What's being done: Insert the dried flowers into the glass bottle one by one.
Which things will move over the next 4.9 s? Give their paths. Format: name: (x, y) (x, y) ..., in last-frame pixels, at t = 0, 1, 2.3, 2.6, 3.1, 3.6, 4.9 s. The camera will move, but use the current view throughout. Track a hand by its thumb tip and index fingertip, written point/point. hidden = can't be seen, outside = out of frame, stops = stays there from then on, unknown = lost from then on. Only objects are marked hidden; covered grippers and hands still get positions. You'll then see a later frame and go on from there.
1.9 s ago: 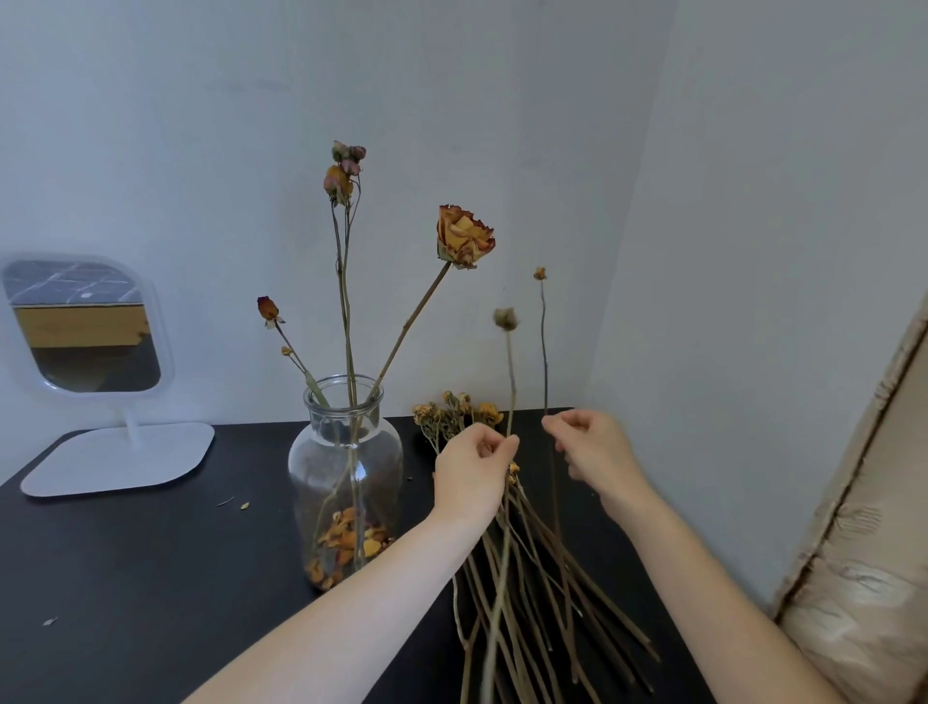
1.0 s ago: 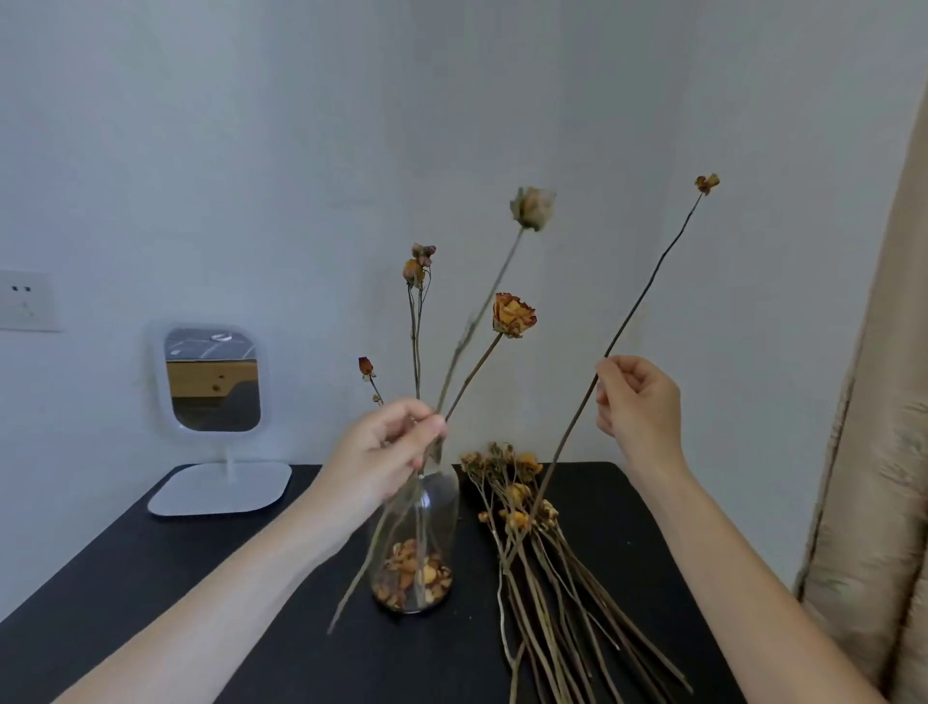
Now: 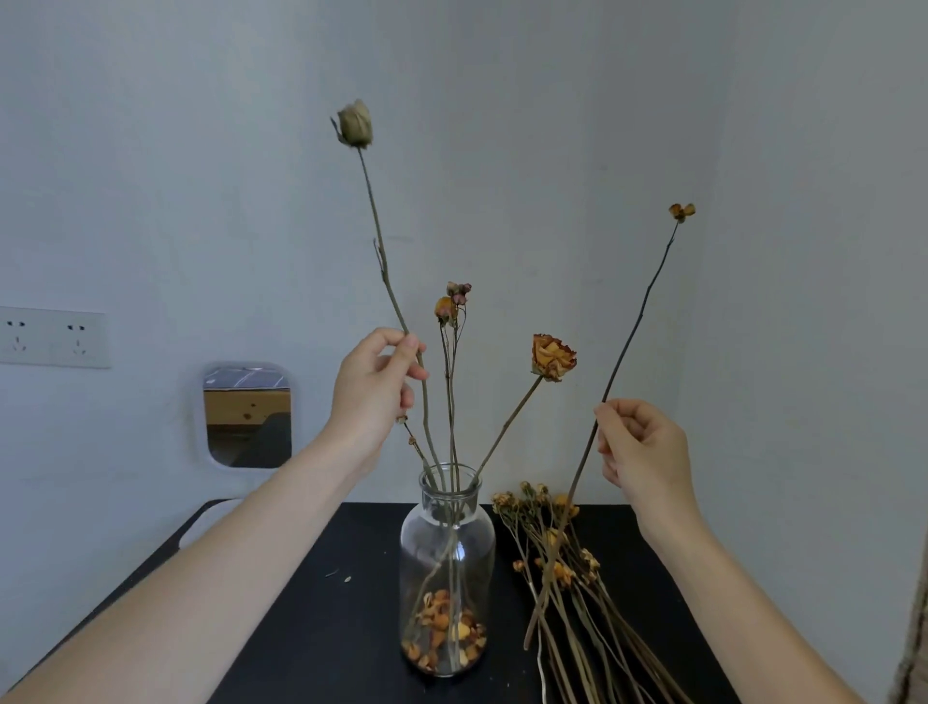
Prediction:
large pale dried rose: (412, 348) (423, 441) stops
tiny orange dried flower on long thin dark stem: (602, 409) (605, 336) (463, 446) (456, 436) stops
branched dried buds with green leaves: hidden hidden hidden hidden hidden (604, 609) (607, 576)
left hand: (409, 335)/(423, 348) (484, 516)/(463, 477) (483, 517)/(460, 479) (483, 511)/(460, 473) (451, 598)/(436, 595) (542, 598)/(525, 593) (543, 593)/(538, 618)
right hand: (597, 407)/(589, 409) (600, 336)/(592, 342) (461, 452)/(466, 464) (466, 444)/(469, 447) (567, 523)/(571, 535) (593, 597)/(593, 608) (597, 562)/(594, 574)

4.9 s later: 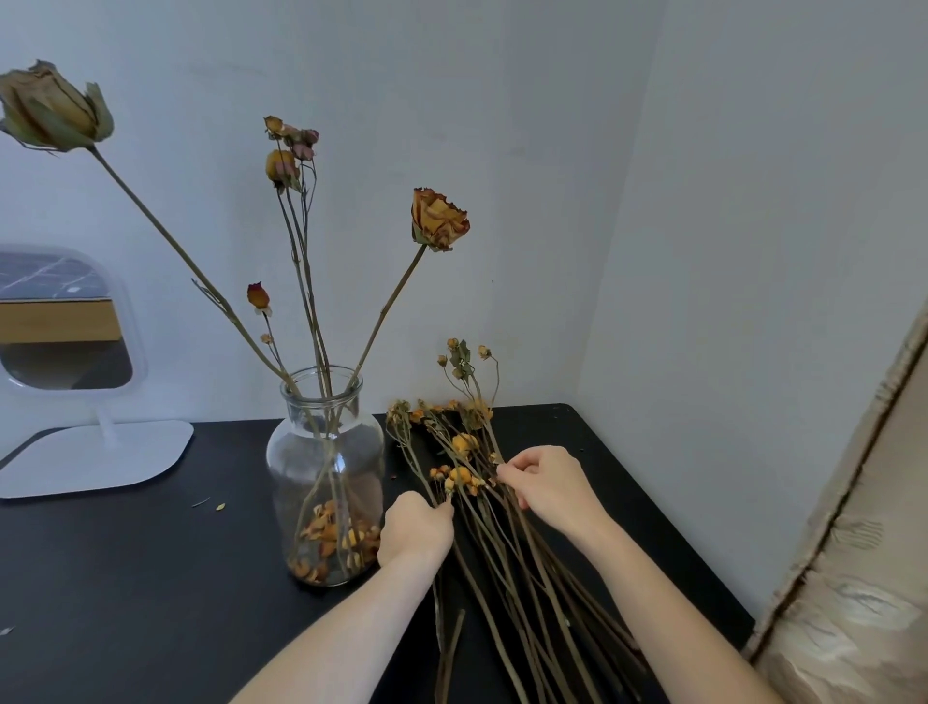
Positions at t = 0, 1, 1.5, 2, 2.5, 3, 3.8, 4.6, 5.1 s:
branched spray of cream dried roses: (454, 534) (469, 464) (321, 387) (157, 69) outside (272, 218) (352, 325) stops
branched dried buds with green leaves: (508, 479) (567, 440) (508, 426) (488, 414) (475, 404) (472, 409) (536, 255) (394, 264) (334, 303)
left hand: (444, 499)/(437, 525) (473, 429)/(487, 436) (317, 386)/(345, 411) (195, 128)/(238, 139) outside (289, 227)/(300, 231) (346, 429)/(303, 374) (365, 419)/(324, 387) (360, 422)/(319, 388)
right hand: (498, 466)/(494, 478) (561, 399)/(552, 409) (510, 379)/(498, 386) (488, 372)/(481, 375) (476, 370)/(468, 381) (473, 377)/(466, 382) (533, 259)/(517, 265) (408, 282)/(398, 288) (358, 312)/(346, 311)

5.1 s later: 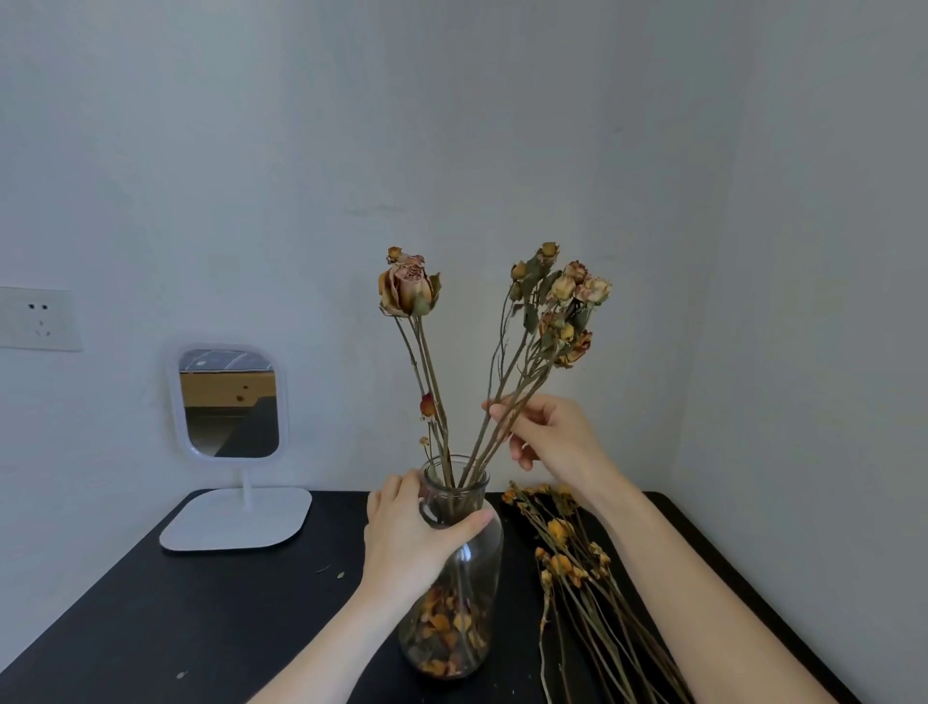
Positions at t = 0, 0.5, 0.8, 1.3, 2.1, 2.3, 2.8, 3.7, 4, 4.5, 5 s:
clear glass bottle: (457, 573) (450, 578) (458, 577) (482, 565) (460, 562) stops
branched dried buds with green leaves: (492, 409) (475, 420) stops
dried stem with two small red buds: hidden hidden hidden (562, 655) (563, 676) (566, 659) (549, 661) (385, 509) (411, 360) (456, 426) (473, 487)
short forked stem with one orange bud: (542, 646) (542, 646) (542, 646) (542, 646) (542, 646) (542, 646) (541, 659) (576, 540) (583, 456) (617, 454) (644, 435)
left hand: (492, 508)/(445, 472) (472, 524)/(462, 485) (492, 512)/(451, 473) (499, 489)/(423, 482) (581, 652)/(557, 666) (575, 643)/(569, 673) (553, 644)/(550, 678) (387, 521)/(392, 539) (412, 361)/(417, 371) (459, 417)/(458, 426) (429, 498)/(415, 474)
right hand: (491, 409)/(480, 408) (498, 425)/(488, 418) (554, 477)/(546, 467) (590, 572)/(591, 561) (594, 629)/(597, 626) (598, 616)/(601, 617) (531, 613)/(553, 633) (563, 494)/(559, 504) (565, 439)/(557, 448) (595, 439)/(591, 454) (617, 426)/(611, 438)

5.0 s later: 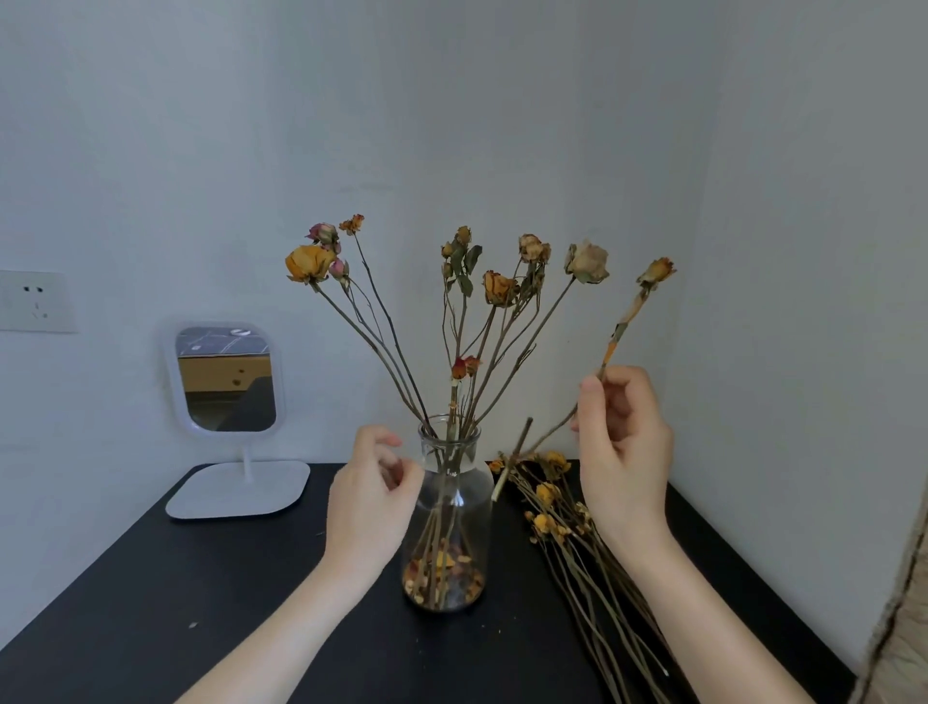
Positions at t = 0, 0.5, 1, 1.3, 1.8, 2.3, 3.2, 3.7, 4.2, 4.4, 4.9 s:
short forked stem with one orange bud: (597, 380) (567, 342) (487, 390) (467, 422) (459, 430) (443, 446) stops
long crooked stem with orange rose and yellow leaf: hidden hidden hidden hidden hidden hidden hidden (586, 565) (578, 559) (572, 555) (566, 544)
dried stem with tight cluster of small orange buds: hidden hidden hidden hidden hidden hidden (618, 569) (606, 558) (620, 554) (625, 554) (633, 549)
left hand: (415, 457)/(402, 434) (476, 467)/(452, 436) (480, 465)/(454, 435) (479, 464)/(454, 435) (480, 464)/(453, 437) (470, 460)/(450, 438) (563, 570)/(555, 580) (587, 552)/(577, 573) (575, 548)/(572, 566) (568, 544)/(565, 562) (559, 542)/(556, 559)
right hand: (583, 380)/(575, 390) (564, 348)/(550, 352) (486, 394)/(483, 399) (464, 418)/(464, 426) (455, 419)/(455, 416) (458, 428)/(458, 410) (606, 552)/(610, 549) (595, 549)/(602, 557) (605, 544)/(613, 554) (612, 547)/(617, 556) (620, 539)/(626, 552)

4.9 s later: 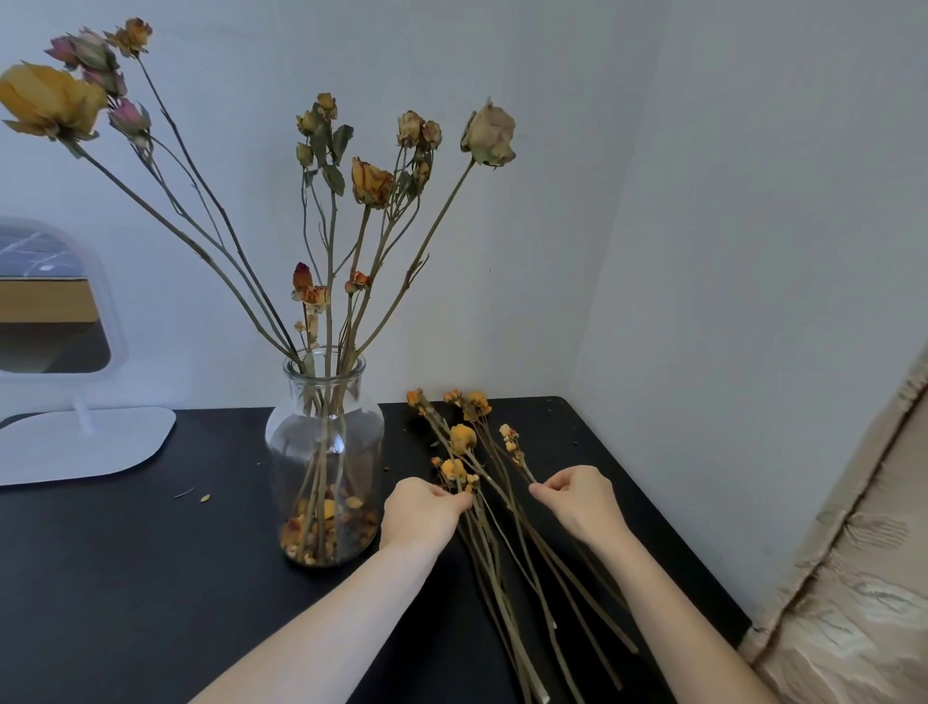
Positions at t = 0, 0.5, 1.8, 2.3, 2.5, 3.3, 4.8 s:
long crooked stem with orange rose and yellow leaf: (473, 494) (500, 473) (385, 357) outside outside (244, 289) (273, 304)
dried stem with tight cluster of small orange buds: (542, 494) (535, 477) (554, 394) (499, 379) (497, 380) (475, 389) (369, 343)
left hand: (466, 491)/(461, 510) (501, 461)/(505, 468) (392, 373)/(424, 410) outside/(55, 8) (75, 46)/(145, 92) (264, 253)/(286, 273) (352, 411)/(331, 371)
right hand: (530, 484)/(535, 497) (517, 459)/(514, 470) (554, 364)/(543, 366) (494, 355)/(481, 354) (490, 358)/(477, 358) (466, 369)/(455, 371) (358, 328)/(361, 340)

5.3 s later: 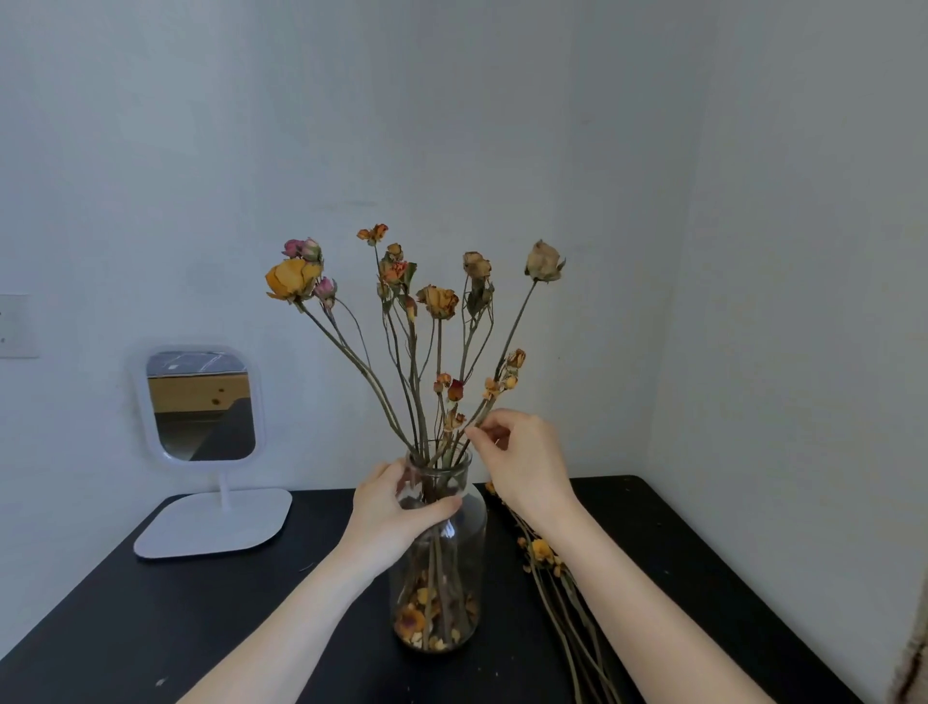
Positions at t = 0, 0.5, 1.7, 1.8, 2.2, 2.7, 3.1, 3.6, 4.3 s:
dried stem with tight cluster of small orange buds: (467, 434) (459, 452) (461, 481) stops
branched spray of peach dried roses with a leaf: hidden hidden (604, 575) (604, 575) (604, 575) (604, 575) (593, 550) (590, 514) (571, 465)
single yellow dried rose on long stem: hidden hidden (614, 617) (614, 617) (610, 604) (622, 592) (609, 569) (637, 534) (646, 457)
left hand: (460, 493)/(441, 458) (461, 493)/(440, 464) (548, 604)/(541, 619) (551, 592)/(541, 605) (549, 596)/(548, 625) (538, 593)/(531, 615) (595, 541)/(609, 556) (577, 491)/(594, 517) (542, 483)/(562, 508)
right hand: (468, 424)/(464, 429) (455, 441)/(458, 435) (614, 559)/(615, 557) (610, 578)/(613, 576) (593, 584)/(599, 591) (609, 573)/(610, 590) (593, 554)/(589, 565) (625, 518)/(615, 522) (640, 445)/(624, 450)

